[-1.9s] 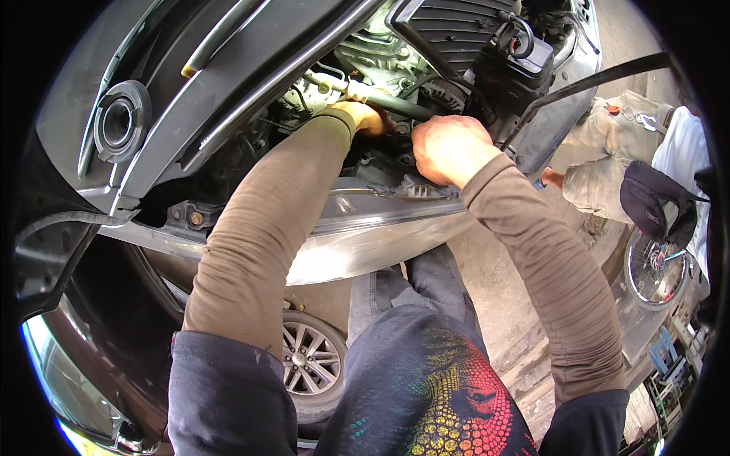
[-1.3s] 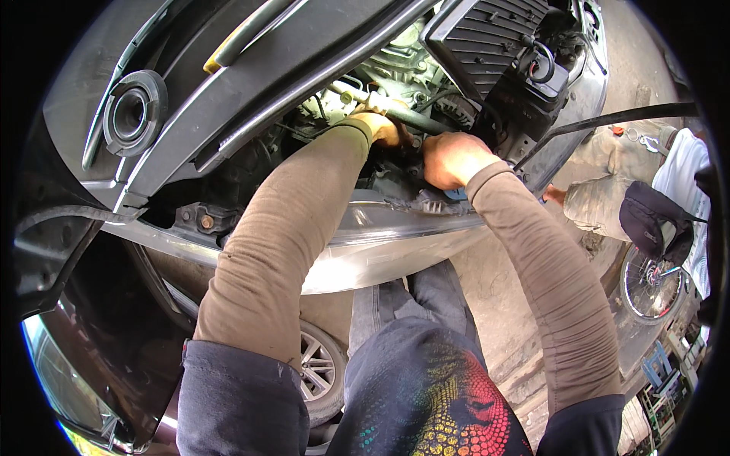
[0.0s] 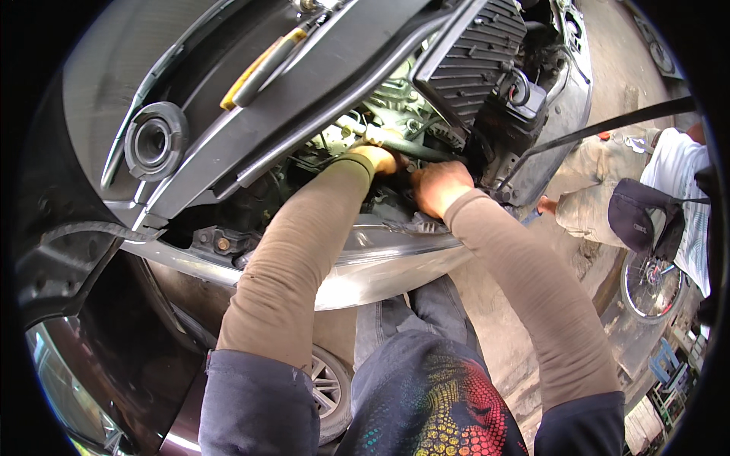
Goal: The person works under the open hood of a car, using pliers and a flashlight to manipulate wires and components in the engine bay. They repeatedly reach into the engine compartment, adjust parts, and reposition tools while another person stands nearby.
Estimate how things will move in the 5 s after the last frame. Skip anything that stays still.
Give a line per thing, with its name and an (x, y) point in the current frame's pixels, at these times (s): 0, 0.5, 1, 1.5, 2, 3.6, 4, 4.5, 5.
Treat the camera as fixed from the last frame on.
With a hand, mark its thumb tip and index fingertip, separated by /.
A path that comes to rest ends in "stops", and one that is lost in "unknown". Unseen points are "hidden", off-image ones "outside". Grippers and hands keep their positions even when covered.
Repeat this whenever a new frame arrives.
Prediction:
dark-handled metal pliers: hidden (428, 195) (438, 252) (458, 249) (473, 241) hidden hidden hidden hidden
left hand: (407, 159)/(398, 157) (405, 170)/(394, 162) outside (375, 0)/outside (368, 183)/(372, 175) (381, 180)/(366, 184) (380, 183)/(371, 183) (372, 173)/(368, 173) (374, 170)/(368, 169)
right hand: (426, 189)/(426, 187) (449, 207)/(457, 204) (448, 271)/(458, 266) (463, 267)/(472, 267) (477, 256)/(485, 258) (420, 200)/(424, 195) (427, 203)/(425, 199) (418, 193)/(417, 193) (412, 194)/(412, 196)

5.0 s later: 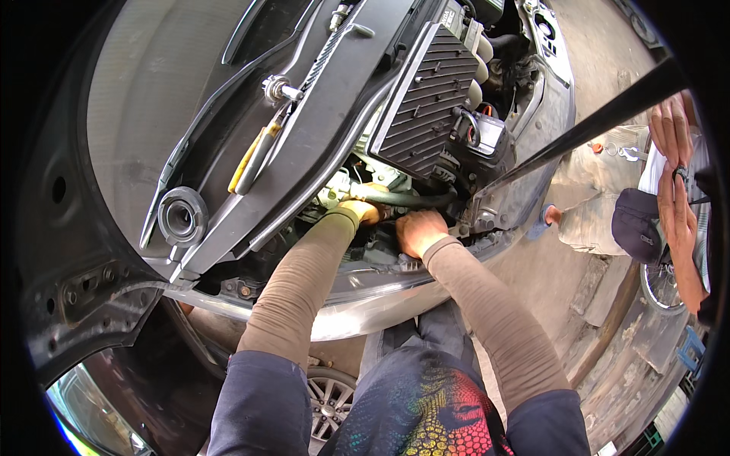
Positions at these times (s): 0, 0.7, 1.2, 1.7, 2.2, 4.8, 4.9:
left hand: (378, 207)/(373, 207) (373, 210)/(376, 199) (373, 208)/(373, 199) (372, 211)/(374, 199) (379, 227)/(365, 224) (382, 229)/(374, 221) (381, 229)/(374, 222)
right hand: (406, 231)/(407, 232) (407, 232)/(407, 229) (405, 231)/(406, 230) (405, 231)/(406, 228) (404, 230)/(405, 221) (395, 234)/(389, 222) (395, 235)/(389, 223)

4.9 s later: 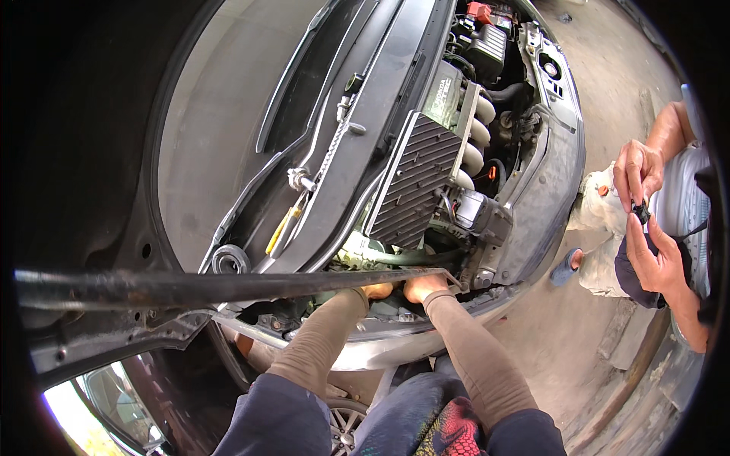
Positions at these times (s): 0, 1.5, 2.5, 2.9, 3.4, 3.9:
dark-handled metal pliers: hidden hidden (446, 324) (443, 325) (418, 317) (289, 287)
left hand: (397, 279)/(394, 271) (398, 281)/(405, 280) (392, 282)/(391, 264) (388, 271)/(387, 264) (349, 296)/(353, 281) (282, 277)/(270, 249)
right hand: (409, 284)/(407, 272) (411, 276)/(416, 270) (444, 341)/(451, 347) (443, 342)/(451, 345) (416, 335)/(425, 334) (285, 267)/(282, 257)

